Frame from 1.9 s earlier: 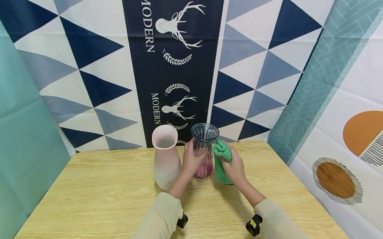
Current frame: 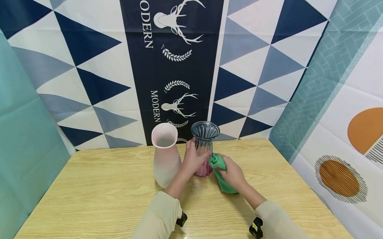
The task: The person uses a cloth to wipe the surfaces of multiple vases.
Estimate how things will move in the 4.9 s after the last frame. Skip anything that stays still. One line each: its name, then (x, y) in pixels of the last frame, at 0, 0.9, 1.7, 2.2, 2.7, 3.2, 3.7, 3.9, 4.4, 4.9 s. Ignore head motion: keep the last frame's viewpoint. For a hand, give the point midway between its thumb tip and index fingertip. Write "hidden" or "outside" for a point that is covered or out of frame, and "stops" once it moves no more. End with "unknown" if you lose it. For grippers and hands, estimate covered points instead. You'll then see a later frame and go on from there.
green cloth: (220, 173) (223, 164) (220, 156) (220, 158) (220, 162) (221, 169) (222, 173) (222, 174) (224, 169) (224, 161)
right hand: (222, 161) (227, 153) (226, 143) (224, 146) (224, 151) (223, 157) (224, 163) (224, 164) (227, 158) (228, 150)

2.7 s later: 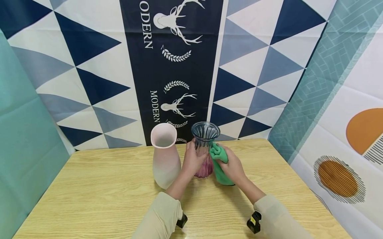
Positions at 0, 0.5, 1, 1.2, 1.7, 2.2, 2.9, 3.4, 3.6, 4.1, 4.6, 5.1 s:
green cloth: (220, 163) (220, 169) (221, 174) (221, 174) (223, 169) (223, 161) (220, 158) (221, 161) (221, 162) (222, 170) (223, 175) (223, 176)
right hand: (223, 151) (223, 157) (223, 163) (223, 164) (226, 158) (228, 150) (225, 146) (225, 150) (225, 151) (224, 158) (225, 164) (226, 166)

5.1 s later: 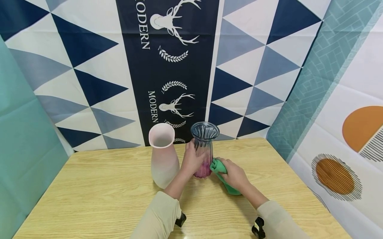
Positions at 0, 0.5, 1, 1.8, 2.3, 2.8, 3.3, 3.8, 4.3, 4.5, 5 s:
green cloth: (221, 175) (224, 167) (224, 156) (221, 159) (222, 167) (223, 173) (224, 176) (227, 170) (226, 159) (225, 156) (223, 157)
right hand: (224, 165) (227, 155) (228, 145) (224, 148) (224, 154) (224, 161) (225, 168) (229, 158) (230, 147) (230, 145) (226, 144)

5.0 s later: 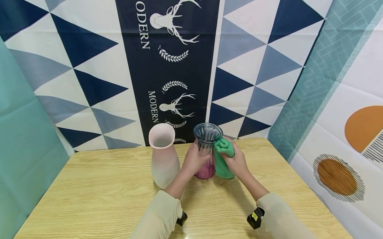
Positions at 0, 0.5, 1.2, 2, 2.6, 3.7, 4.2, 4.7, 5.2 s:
green cloth: (223, 157) (223, 158) (223, 159) (223, 163) (223, 169) (227, 160) (225, 161) (224, 166) (225, 170)
right hand: (227, 144) (224, 144) (224, 143) (223, 148) (223, 154) (228, 145) (226, 146) (224, 151) (223, 157)

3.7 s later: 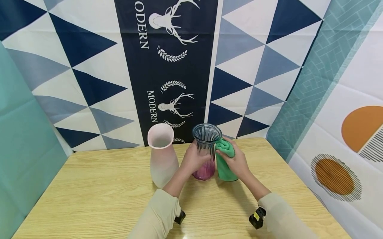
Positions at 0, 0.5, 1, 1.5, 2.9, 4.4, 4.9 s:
green cloth: (225, 159) (223, 160) (223, 165) (223, 170) (224, 156) (222, 169) (223, 173)
right hand: (226, 144) (224, 145) (222, 150) (221, 156) (226, 142) (221, 155) (221, 159)

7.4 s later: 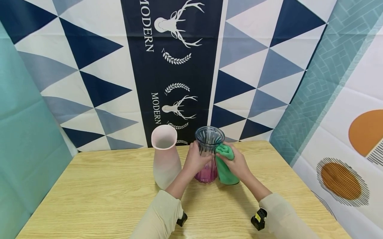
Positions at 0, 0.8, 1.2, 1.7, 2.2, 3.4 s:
green cloth: (226, 163) (226, 168) (226, 171) (227, 175) (229, 179) (230, 157)
right hand: (226, 149) (225, 153) (225, 157) (225, 161) (225, 165) (232, 143)

